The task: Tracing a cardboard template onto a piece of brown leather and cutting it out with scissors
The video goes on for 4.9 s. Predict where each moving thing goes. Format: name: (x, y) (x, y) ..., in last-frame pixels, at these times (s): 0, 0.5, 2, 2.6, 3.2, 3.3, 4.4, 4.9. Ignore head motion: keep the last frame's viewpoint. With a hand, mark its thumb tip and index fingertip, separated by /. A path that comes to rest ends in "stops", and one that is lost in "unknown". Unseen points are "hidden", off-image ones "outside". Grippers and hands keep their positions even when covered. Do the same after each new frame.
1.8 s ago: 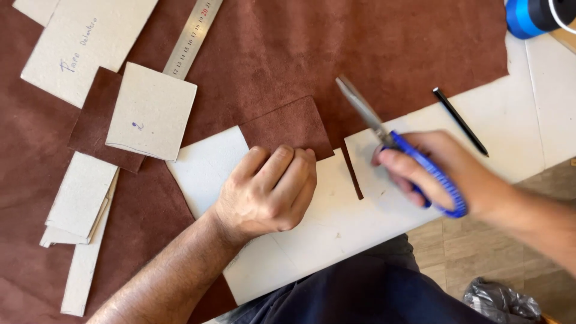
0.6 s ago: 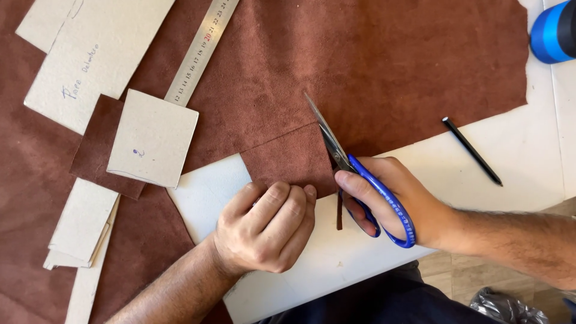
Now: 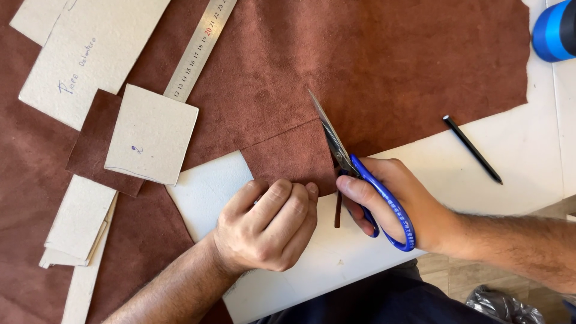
blue-handled scissors: (356, 173) (355, 172) (394, 107) (394, 108) (396, 108) (397, 108) (390, 108) (383, 107)
right hand: (339, 177)/(360, 214) (337, 174)/(358, 212) (398, 134)/(393, 134) (398, 135)/(394, 134) (397, 132)/(406, 127) (398, 131)/(408, 127) (394, 129)/(394, 125) (380, 131)/(402, 118)

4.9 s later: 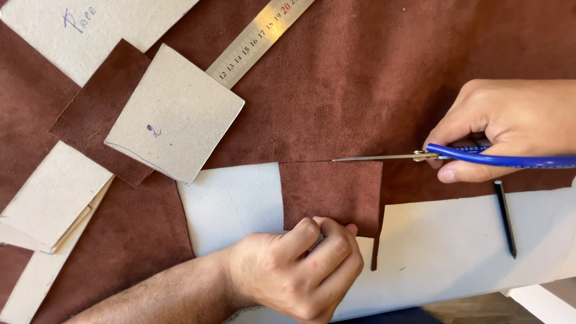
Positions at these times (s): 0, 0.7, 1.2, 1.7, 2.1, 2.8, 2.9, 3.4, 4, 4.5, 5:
blue-handled scissors: (445, 154) (435, 156) (434, 156) (424, 156) (415, 157) (403, 160) (401, 159) (427, 162) outside outside outside
brown leather square: (330, 198) (332, 199) (330, 201) (328, 198) (329, 198) (327, 199) (327, 200) (328, 204) (329, 245) (333, 215) (343, 310)
left hand: (359, 236)/(345, 237) (359, 238)/(345, 238) (360, 240)/(345, 241) (358, 238)/(343, 242) (359, 244)/(346, 245) (360, 249)/(348, 246) (359, 249)/(347, 246) (353, 263)/(346, 252) (333, 237)/(317, 240) (318, 205)/(319, 196) (323, 315)/(319, 316)
right hand: (436, 180)/(460, 172) (426, 182)/(436, 173) (422, 182)/(439, 171) (410, 179)/(441, 166) (402, 184)/(433, 167) (385, 184)/(432, 158) (383, 185)/(429, 159) (412, 191)/(424, 164) outside/(466, 310) outside outside

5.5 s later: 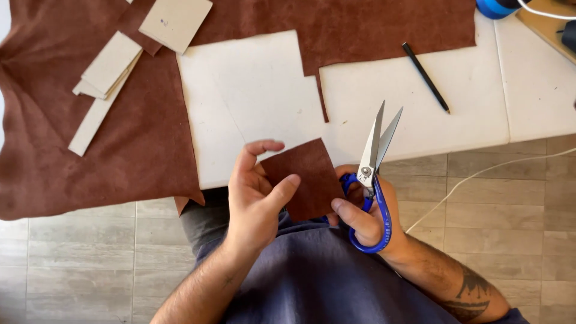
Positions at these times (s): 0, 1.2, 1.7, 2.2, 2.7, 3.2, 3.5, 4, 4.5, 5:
blue-handled scissors: (370, 182) (334, 207) (333, 206) (337, 206) (338, 205) stops
brown leather square: (304, 179) (292, 190) (289, 187) stops
left hand: (298, 176)/(280, 149) (302, 174)/(297, 172) stops
right hand: (332, 200)/(330, 179) (321, 228)/(327, 223) (320, 224)/(329, 220) (321, 221)/(330, 223) (322, 216)/(331, 220) (322, 215)/(328, 221) (323, 215)/(329, 219) (322, 211)/(321, 216) (319, 216)/(326, 219) (319, 214)/(326, 217)

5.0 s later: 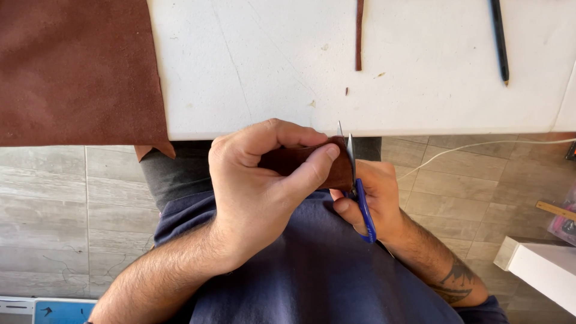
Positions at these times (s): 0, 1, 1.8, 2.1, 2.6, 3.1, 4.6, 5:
blue-handled scissors: (356, 184) (355, 184) (355, 184) (355, 184) (374, 181) (395, 194) (359, 201) (371, 198)
brown leather square: (313, 164) (313, 162) (313, 162) (313, 162) (311, 160) (262, 44) outside outside
left hand: (329, 145)/(323, 145) (329, 146)/(323, 146) (329, 147)/(323, 145) (328, 146)/(321, 146) (326, 143)/(318, 142) outside outside outside
right hand: (339, 203)/(337, 198) (338, 196)/(334, 194) (337, 195)/(323, 181) (338, 193)/(321, 183) (360, 199)/(339, 174) (382, 204)/(366, 166) (340, 212)/(350, 174) (352, 208)/(362, 168)

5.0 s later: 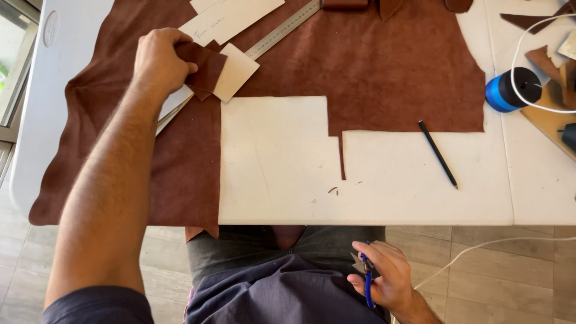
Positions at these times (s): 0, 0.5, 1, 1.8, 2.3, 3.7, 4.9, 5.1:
blue-handled scissors: (366, 271) (365, 271) (368, 272) (408, 75) (406, 55) (406, 32) stops
brown leather square: (203, 67) (211, 45) (220, 20) stops
dark brown leather rectangle: (203, 90) (220, 62) (242, 27) stops
small rectangular cardboard template: (176, 102) (176, 102) (176, 102) (124, 82) (333, 103) (359, 100) stops
black pen: (437, 154) (437, 154) (437, 154) (437, 154) (437, 154) (460, 62) (449, 63) (449, 63)
right hand: (349, 277)/(355, 244) (350, 276)/(356, 243) (354, 273)/(361, 241) (412, 96)/(422, 67) (425, 75)/(425, 51) (464, 52)/(453, 68) (445, 58)/(442, 68) (445, 59)/(441, 69)

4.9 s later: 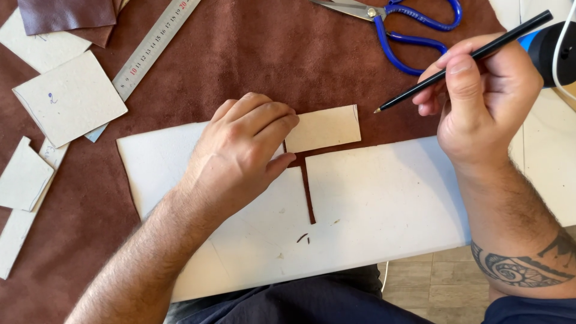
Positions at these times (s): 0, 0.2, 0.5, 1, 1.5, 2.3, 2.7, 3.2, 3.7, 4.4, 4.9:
black pen: (464, 61) (464, 61) (464, 61) (463, 62) (463, 68) (415, 116) (406, 124) (409, 124) (420, 130) (405, 139) (396, 147)
left hand: (293, 154)/(293, 119) (289, 152)/(291, 120) (289, 154)/(289, 119) (287, 159)/(288, 117) (304, 135)/(295, 135) (301, 137)/(301, 142) stops
right hand: (457, 52)/(450, 60) (457, 52)/(448, 61) (454, 52)/(445, 63) (453, 51)/(444, 63) (452, 60)/(449, 65) (383, 116)/(392, 115) (373, 125)/(382, 123) (374, 127)/(384, 123) (379, 135)/(388, 129) (368, 140)/(381, 135) (363, 149)/(374, 141)

